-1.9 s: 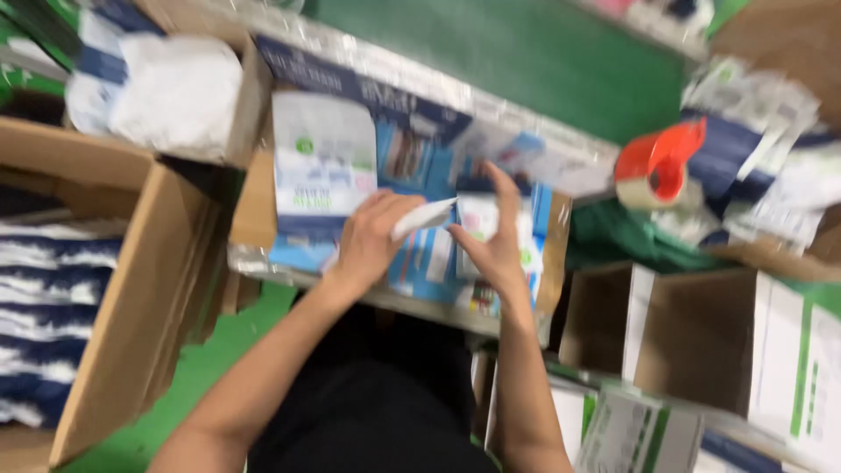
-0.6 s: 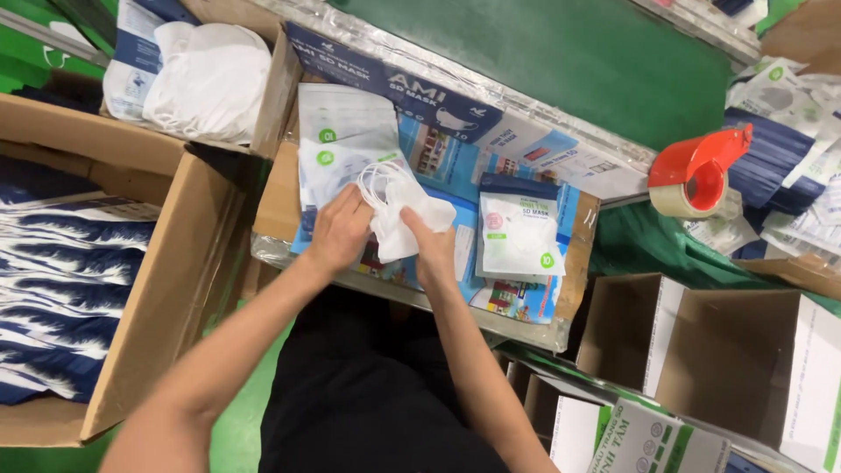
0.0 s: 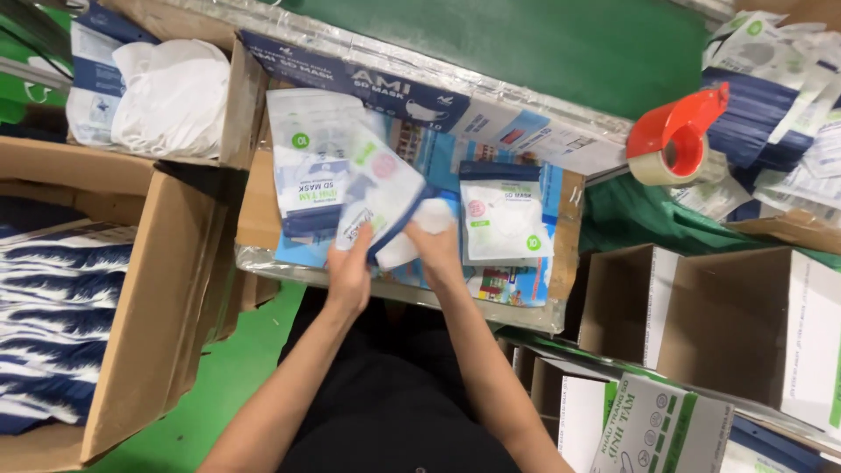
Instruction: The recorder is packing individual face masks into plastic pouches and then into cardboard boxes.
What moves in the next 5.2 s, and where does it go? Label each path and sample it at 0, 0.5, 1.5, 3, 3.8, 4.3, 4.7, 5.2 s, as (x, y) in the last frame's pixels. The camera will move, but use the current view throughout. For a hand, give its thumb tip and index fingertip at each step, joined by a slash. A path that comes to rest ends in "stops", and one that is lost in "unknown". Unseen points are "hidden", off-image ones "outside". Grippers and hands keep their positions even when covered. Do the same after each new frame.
stack of white masks: (414, 230) (435, 204) hidden hidden hidden hidden hidden hidden
white and navy mask pouch: (381, 194) (401, 198) (465, 209) (503, 205) stops
stack of white masks: hidden hidden hidden (417, 229) (406, 252) (380, 213) (417, 225) (386, 243)
white and navy mask pouch: (313, 160) (313, 160) (313, 160) (313, 160) (313, 160) (306, 165) (357, 201) (321, 193)
left hand: (367, 229)/(368, 211) (439, 295)/(445, 272) (396, 193)/(394, 176) (408, 260)/(399, 195) (380, 255)/(385, 234) (350, 222)/(354, 206) (385, 230)/(382, 224) (349, 226)/(343, 213)
right hand: (411, 218)/(415, 202) (444, 215)/(445, 196) (483, 213)/(510, 179) (406, 247)/(429, 185) (407, 255)/(408, 235) (377, 213)/(386, 197) (408, 222)/(415, 217) (395, 244)/(392, 229)

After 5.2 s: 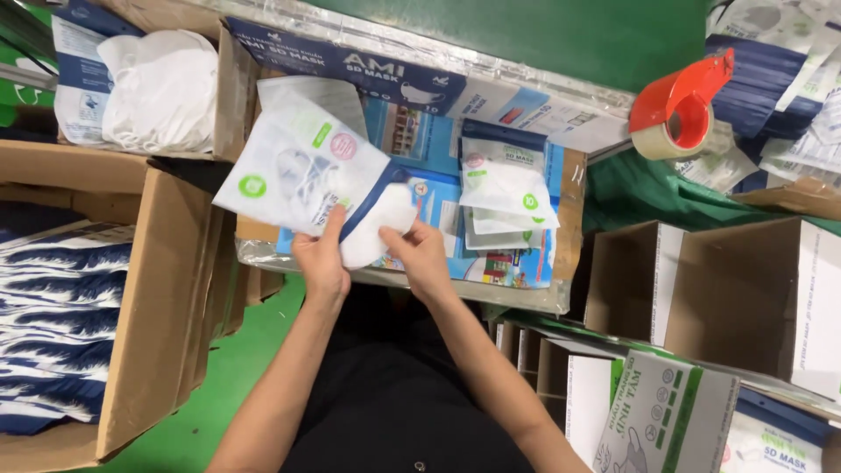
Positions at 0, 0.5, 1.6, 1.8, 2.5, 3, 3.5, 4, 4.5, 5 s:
stack of white masks: (378, 223) (418, 220) hidden hidden hidden hidden hidden hidden hidden hidden
white and navy mask pouch: (305, 171) (382, 216) (436, 234) (465, 168) stops
stack of white masks: (160, 89) (160, 89) (160, 89) (160, 89) (160, 89) outside outside outside (337, 184) (339, 195)
left hand: (339, 207)/(334, 195) (373, 191)/(367, 146) (405, 197)/(401, 209) (393, 185)/(373, 154) (152, 135)/(68, 84) (128, 93)/(91, 70) (160, 104)/(85, 70) (114, 76)/(60, 22) (361, 215)/(336, 142) (354, 194)/(358, 178)
right hand: (388, 224)/(385, 209) (427, 229)/(420, 218) (477, 213)/(500, 168) (487, 169)/(526, 124) (143, 75)/outside (104, 37)/(120, 32) (111, 64)/(127, 27) (143, 4)/outside (362, 206)/(382, 130) (381, 200)/(389, 137)

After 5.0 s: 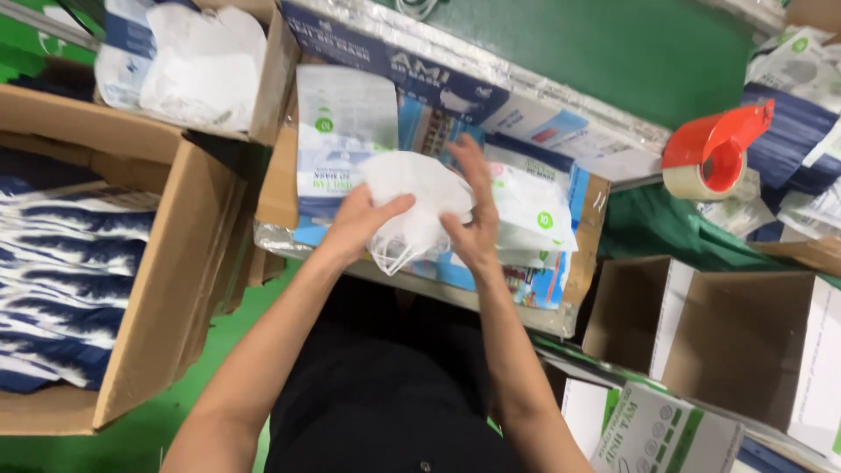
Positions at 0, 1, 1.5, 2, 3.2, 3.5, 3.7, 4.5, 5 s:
stack of white masks: (414, 204) (372, 207) (313, 204) (371, 228) (424, 201) (346, 209) (356, 206) (404, 211) (419, 209)
single white mask: hidden hidden (237, 25) (424, 143) hidden hidden hidden hidden hidden
white and navy mask pouch: (344, 135) (344, 135) (344, 135) (344, 135) (352, 124) (301, 138) (304, 142) (378, 169) (354, 140)
left hand: (409, 201)/(412, 185) (383, 201)/(371, 173) (310, 210)/(296, 186) (363, 216)/(370, 204) (351, 202)/(362, 191) (356, 200)/(372, 187) (346, 206)/(362, 195) (385, 203)/(382, 195) (383, 196)/(384, 184)
right hand: (437, 211)/(457, 151) (384, 191)/(398, 148) (255, 19)/outside (439, 136)/(445, 104) (426, 208)/(431, 192) (355, 217)/(375, 193) (361, 225)/(361, 211) (407, 207)/(429, 197) (416, 214)/(427, 198)

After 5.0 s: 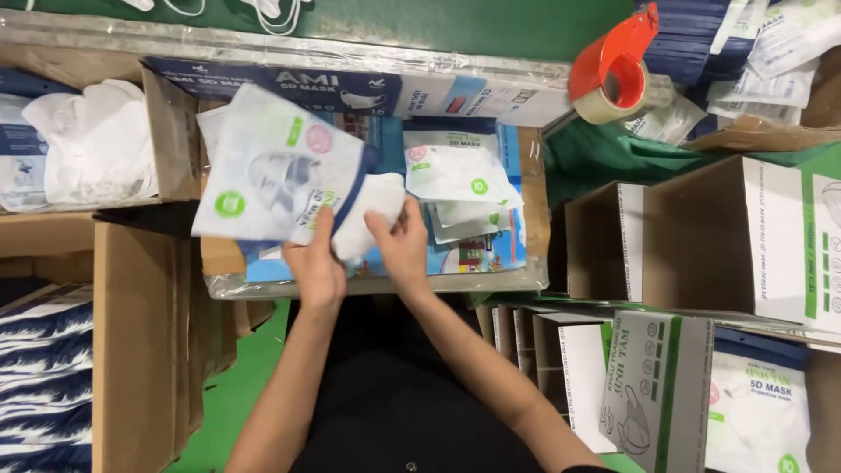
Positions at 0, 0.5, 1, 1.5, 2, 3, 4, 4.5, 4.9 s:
stack of white masks: (368, 213) (418, 194) (444, 201) hidden hidden hidden hidden hidden hidden
white and navy mask pouch: (282, 168) (345, 170) (397, 192) (411, 233) (447, 167) hidden hidden hidden hidden
stack of filled mask pouches: (460, 184) (460, 184) (460, 184) (460, 184) (460, 184) (489, 186) outside outside (758, 432)
left hand: (329, 213)/(327, 201) (361, 239)/(360, 226) (426, 194)/(425, 180) (368, 199)/(365, 187) (396, 155)/(410, 174) (420, 209)/(432, 159) (702, 438)/(711, 437) (693, 397)/(719, 397) (705, 391)/(716, 385)
right hand: (365, 219)/(372, 200) (426, 198)/(419, 183) (425, 213)/(434, 184) (452, 191)/(465, 151) (465, 173)/(489, 154) (512, 204)/(496, 184) outside outside (737, 415)/(807, 435)

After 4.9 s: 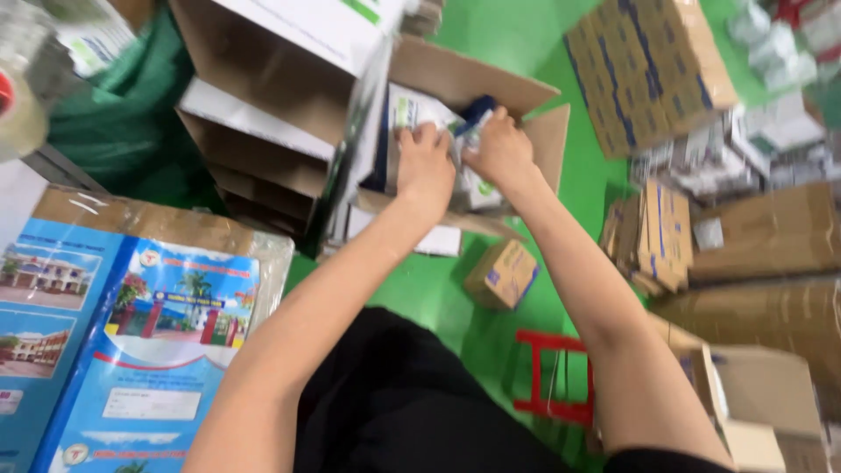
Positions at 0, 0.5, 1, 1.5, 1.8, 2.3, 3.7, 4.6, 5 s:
stack of filled mask pouches: (484, 158) (512, 180) (492, 183) (496, 135) (489, 181) (439, 174) (421, 222) stops
white and green cardboard box: (453, 145) (453, 145) (453, 145) (453, 145) (453, 145) (453, 145) (445, 220) (331, 354) (331, 354)
left hand: (436, 183)/(437, 166) (441, 174)/(442, 155) (432, 186)/(433, 162) (435, 175)/(438, 148) (455, 236)/(451, 158) (407, 254)/(412, 236) (380, 246)/(405, 209) outside outside
right hand: (467, 161)/(500, 124) (490, 171)/(490, 147) (499, 204)/(499, 158) (469, 194)/(474, 166) (483, 214)/(465, 166) (422, 205)/(382, 156) (492, 236)/(495, 209) outside outside

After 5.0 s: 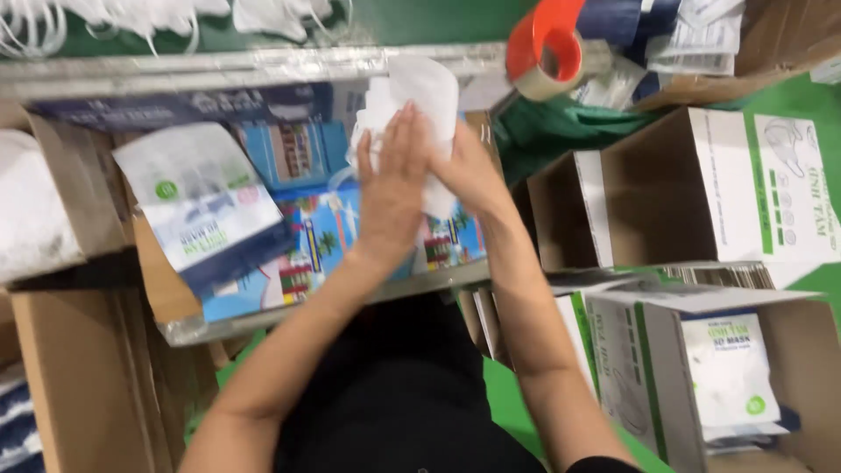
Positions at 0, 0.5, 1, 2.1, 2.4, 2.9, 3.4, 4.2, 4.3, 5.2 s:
stack of white masks: (410, 118) (394, 241) (406, 261) (372, 245) (348, 257) (395, 257) hidden hidden hidden hidden
white and navy mask pouch: (204, 208) (204, 208) (204, 208) (304, 206) (262, 238) (366, 265) (410, 277) (462, 189) stops
stack of white masks: hidden hidden hidden hidden hidden hidden hidden (343, 18) (342, 63) (360, 258)
left hand: (430, 191)/(409, 126) (390, 266)/(380, 203) (372, 267)/(370, 255) (297, 272)/(271, 259) (311, 253)/(293, 240) (363, 266)/(359, 239) (367, 255)/(368, 258) (371, 212)/(334, 157) (401, 202)/(348, 126) (335, 261)/(334, 239)
right hand: (417, 149)/(419, 113) (386, 265)/(401, 193) (395, 262)/(388, 241) (357, 230)/(357, 211) (357, 255)/(350, 245) (400, 270)/(393, 257) (438, 232)/(436, 193) (352, 48)/(356, 11) (357, 91)/(356, 46) (366, 251)/(354, 230)

